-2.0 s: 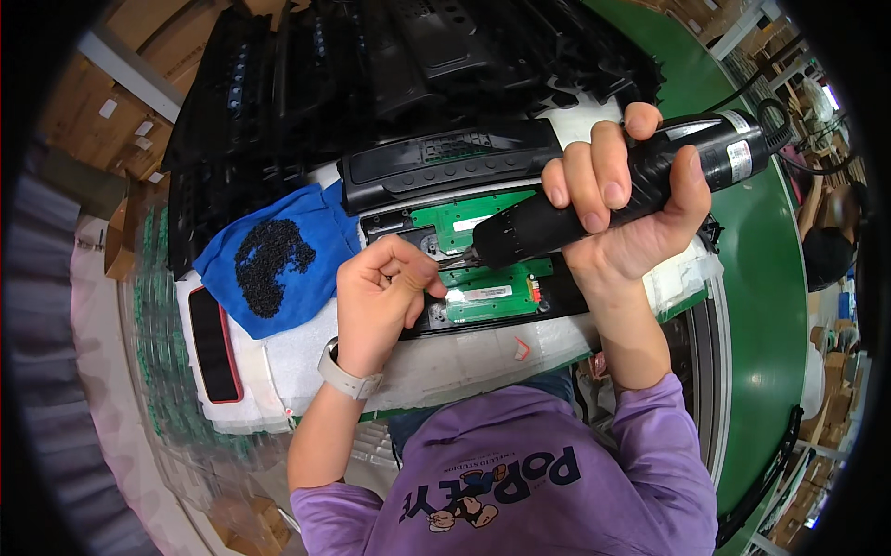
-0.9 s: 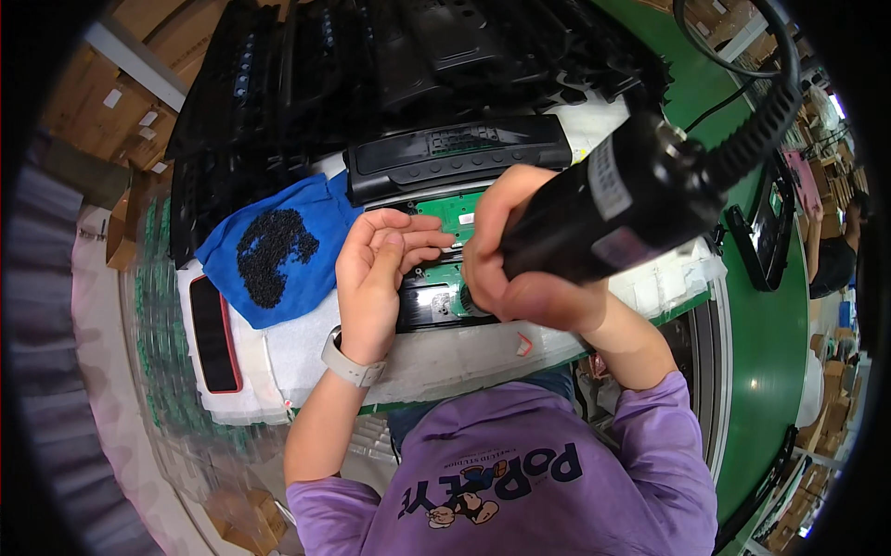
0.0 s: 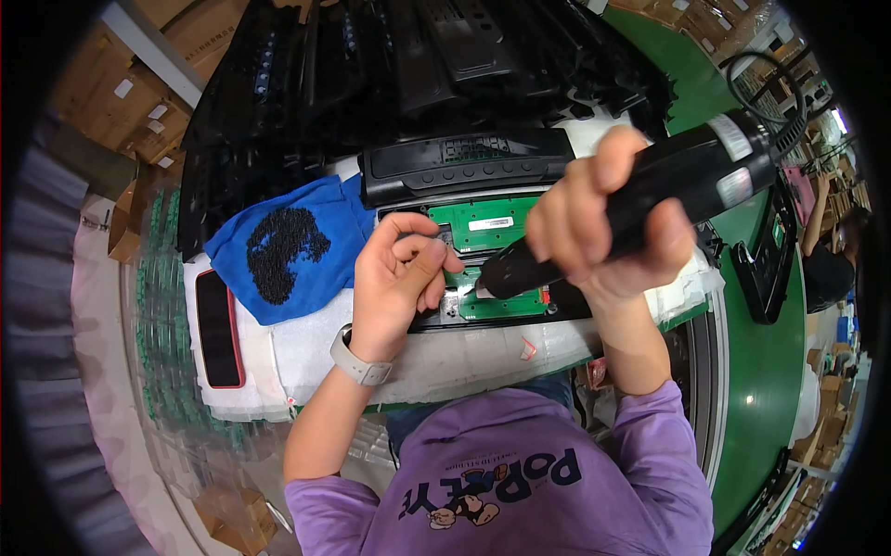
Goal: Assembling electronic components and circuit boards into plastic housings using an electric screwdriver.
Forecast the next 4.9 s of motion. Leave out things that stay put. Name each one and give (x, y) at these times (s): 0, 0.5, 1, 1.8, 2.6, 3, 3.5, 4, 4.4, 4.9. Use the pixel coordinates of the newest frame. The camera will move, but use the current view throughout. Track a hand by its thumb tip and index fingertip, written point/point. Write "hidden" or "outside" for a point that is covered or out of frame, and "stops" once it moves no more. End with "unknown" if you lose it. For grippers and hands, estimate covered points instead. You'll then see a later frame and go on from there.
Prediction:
black electric screwdriver: (633, 206) (642, 199) (640, 211) (629, 216) (606, 268) (651, 212) (647, 209) (656, 202) (663, 257) (656, 274)
left hand: (438, 239)/(440, 235) (462, 264)/(461, 264) (454, 251)/(455, 269) (430, 235)/(446, 231) (443, 239)/(448, 242) (475, 272)/(474, 278) (473, 275)/(473, 278) (449, 244)/(476, 254) (449, 250)/(461, 242) (456, 250)/(462, 255)
right hand: (677, 218)/(605, 172) (708, 178)/(654, 145) (700, 182)/(647, 145) (576, 274)/(551, 219) (525, 340)/(529, 275) (734, 201)/(672, 158) (711, 188)/(655, 151) (705, 186)/(640, 158) (603, 306)/(592, 249) (555, 326)/(577, 280)

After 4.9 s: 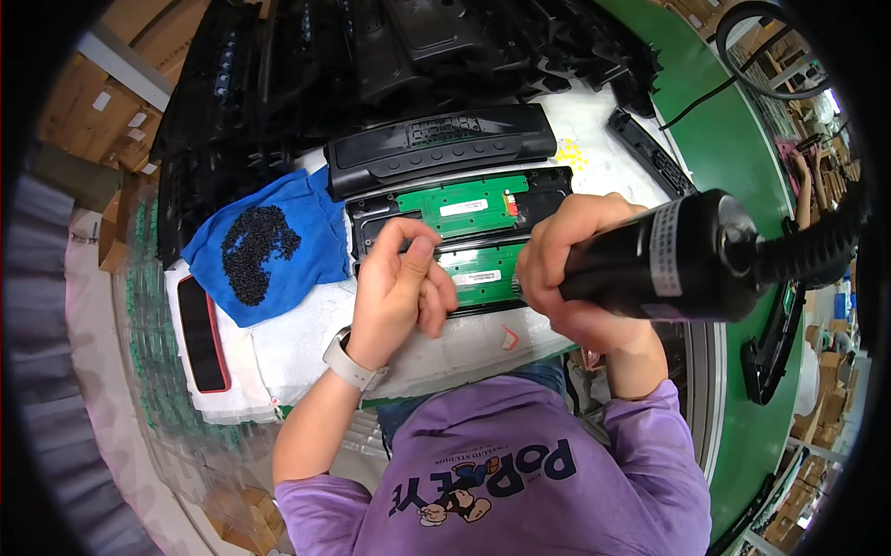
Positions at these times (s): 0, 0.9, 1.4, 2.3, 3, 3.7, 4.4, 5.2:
black electric screwdriver: (640, 261) (638, 201) (651, 188) (659, 167) (684, 191) (661, 192) (507, 112) (364, 158)
black housing with circuit board: (459, 208) (459, 208) (459, 208) (459, 208) (459, 208) (459, 208) (409, 218) (462, 201)
left hand: (425, 241)/(433, 245) (451, 273)/(443, 271) (440, 257)/(446, 245) (410, 236)/(429, 241) (450, 276)/(439, 280) (430, 264)/(433, 264) (386, 231)/(380, 221) (388, 254)/(381, 236)
right hand: (526, 324)/(551, 270) (735, 200)/(658, 139) (713, 156)/(646, 130) (593, 195)/(596, 180) (739, 223)/(660, 164) (718, 197)/(650, 139) (427, 153)/(407, 138) (305, 266)/(309, 203)

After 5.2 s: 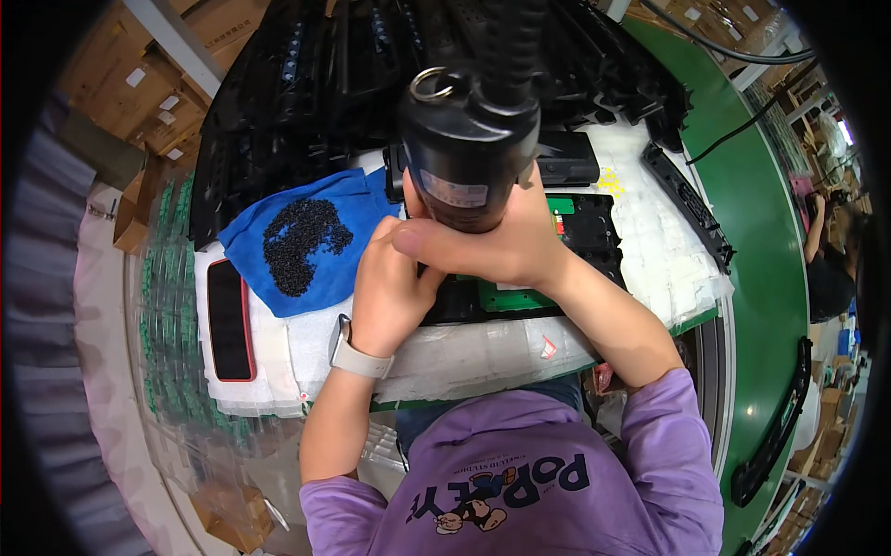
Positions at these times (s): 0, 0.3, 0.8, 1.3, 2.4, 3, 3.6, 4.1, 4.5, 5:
black electric screwdriver: (469, 160) (524, 148) (505, 145) (474, 194) (716, 190) (664, 233) stops
black housing with circuit board: (508, 295) (508, 295) (508, 295) (508, 295) (508, 295) (516, 296) (505, 239) (504, 241) (484, 158) (483, 159)
black housing with circuit board: (560, 220) (560, 220) (560, 220) (560, 220) (560, 220) (560, 220) (560, 220) (593, 194) (555, 171) (540, 176)
left hand: (442, 258)/(438, 241) (445, 267)/(440, 259) (443, 267)/(439, 260) (436, 265)/(443, 251) (401, 252)/(389, 252) (448, 324)/(439, 272) (444, 264)/(415, 212) (450, 279)/(426, 229) (427, 198)/(394, 145) (438, 193)/(402, 152)
right hand: (401, 250)/(406, 193) (443, 213)/(455, 188) (434, 193)/(442, 180) (403, 273)/(409, 219) (736, 200)/(673, 146) (630, 268)/(653, 225) (591, 267)/(615, 203) (589, 276)/(614, 218) (570, 185)/(588, 145) (557, 195)/(577, 148)

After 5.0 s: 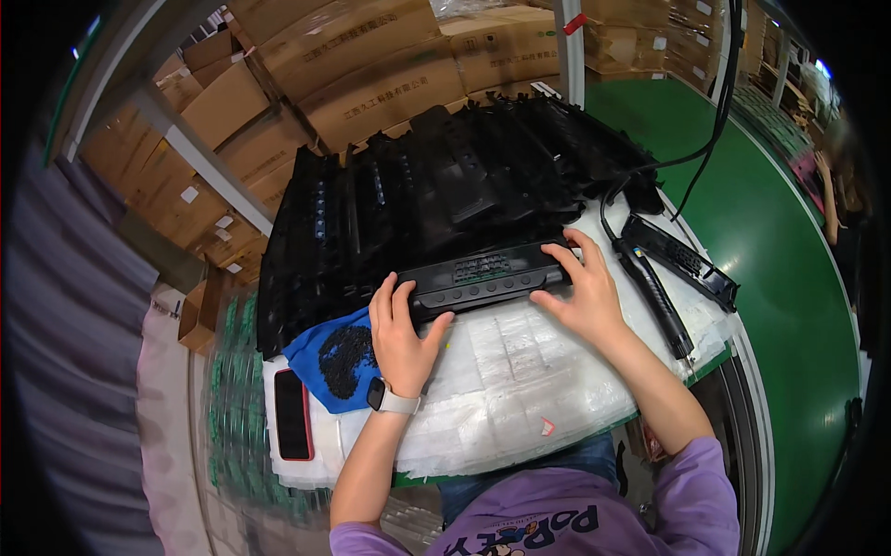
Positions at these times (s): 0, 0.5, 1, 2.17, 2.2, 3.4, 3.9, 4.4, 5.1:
black plastic housing shell: hidden hidden (274, 282) (501, 330) (502, 330) stops
black plastic housing shell: hidden hidden hidden (294, 241) (297, 240) (538, 376) (529, 383) (502, 403) (502, 403)
clear plastic tray: hidden hidden hidden hidden hidden hidden (233, 524) (238, 525) outside
left hand: (445, 314)/(411, 287) (396, 236)/(367, 216) (296, 224)/(282, 224) (332, 225)/(292, 216) (333, 224)/(296, 215) (488, 422)/(488, 383) (451, 426)/(426, 385) (306, 527)/(287, 525) (338, 552)/(322, 553)
right hand: (543, 295)/(551, 251) (554, 296)/(564, 241) (559, 294)/(572, 240) (531, 355)/(508, 343) (530, 353)/(508, 342) (600, 281)/(597, 268) (546, 365)/(538, 347) (466, 469)/(463, 461) (314, 518)/(316, 516)

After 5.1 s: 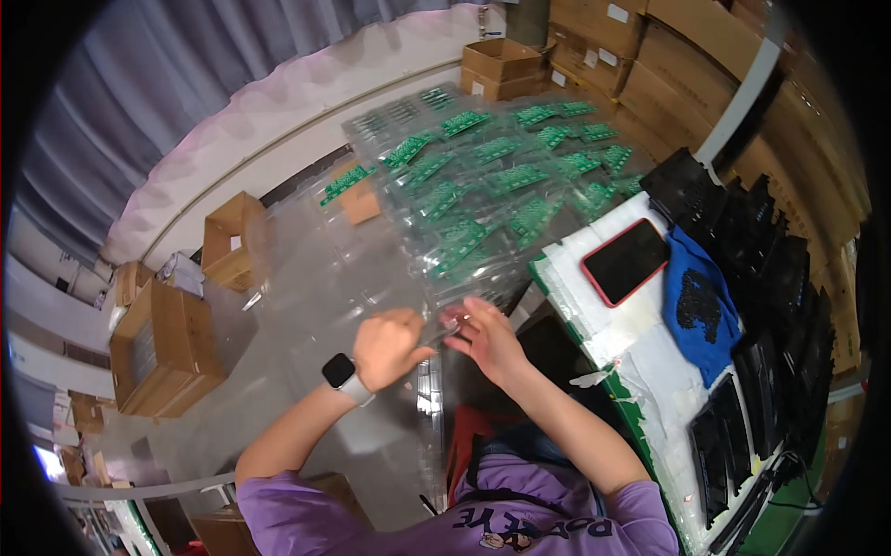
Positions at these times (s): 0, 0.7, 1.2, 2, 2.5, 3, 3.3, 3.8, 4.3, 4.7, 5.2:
clear plastic tray: (355, 264) (366, 293) (384, 312) (395, 336) (404, 336) (406, 334) (350, 294) (411, 399) (419, 398) (498, 420) hidden
green circuit board: hidden (323, 243) (353, 206) (325, 228) (345, 203) (348, 208) (261, 253) (374, 392) (386, 397) (448, 381) (706, 454)
green circuit board: (345, 182) (345, 182) (345, 182) (345, 182) (384, 183) hidden hidden hidden hidden (534, 388) (761, 473)
left hand: (429, 353)/(415, 332) (324, 262)/(313, 258) (337, 207)/(334, 212) (331, 217)/(330, 220) (348, 190)/(347, 194) (351, 199)/(352, 198) (260, 249)/(264, 247) (366, 388)/(371, 388) (380, 390)/(384, 387) (441, 366)/(453, 362) (713, 453)/(714, 437)
right hand: (468, 307)/(464, 305) (477, 325)/(486, 316) (479, 352)/(485, 347) (482, 372)/(491, 362) (475, 385)/(484, 373) (459, 393)/(472, 375) (384, 399)/(400, 376) (396, 393)/(404, 379) (436, 426)/(432, 417) (521, 423)/(525, 399) (701, 487)/(716, 459)

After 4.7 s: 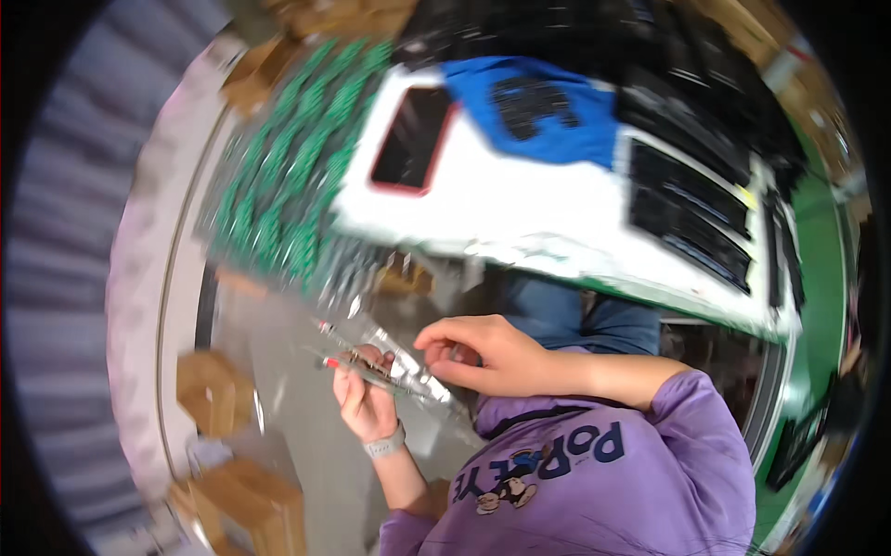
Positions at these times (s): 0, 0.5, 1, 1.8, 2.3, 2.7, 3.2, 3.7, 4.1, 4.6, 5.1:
green circuit board: (369, 375) (668, 248) (731, 204) (676, 144) (677, 147) (673, 148) (673, 155) (682, 134) (733, 193) (706, 247) (700, 243)
green circuit board: (376, 354) (742, 229) (765, 194) (714, 184) (711, 191) (704, 195) stops
green circuit board: hidden hidden hidden hidden hidden hidden hidden (659, 125) (657, 128) (657, 137) (658, 145)
left hand: (351, 371)/(360, 357) (675, 243)/(667, 221) (739, 194)/(734, 185) (668, 123)/(674, 136) (669, 126)/(674, 137) (664, 126)/(671, 139) (658, 123)/(672, 136) (667, 128)/(669, 121) (647, 112)/(651, 107) unknown
right hand: (442, 368)/(426, 344) (695, 286)/(689, 241) (748, 219)/(734, 187) (724, 204)/(719, 184) (721, 210)/(719, 190) (715, 214)/(719, 196) (723, 219)/(730, 212) (701, 159)/(705, 138) (750, 196)/(747, 187) (718, 243)/(716, 233) (719, 273)/(727, 244)

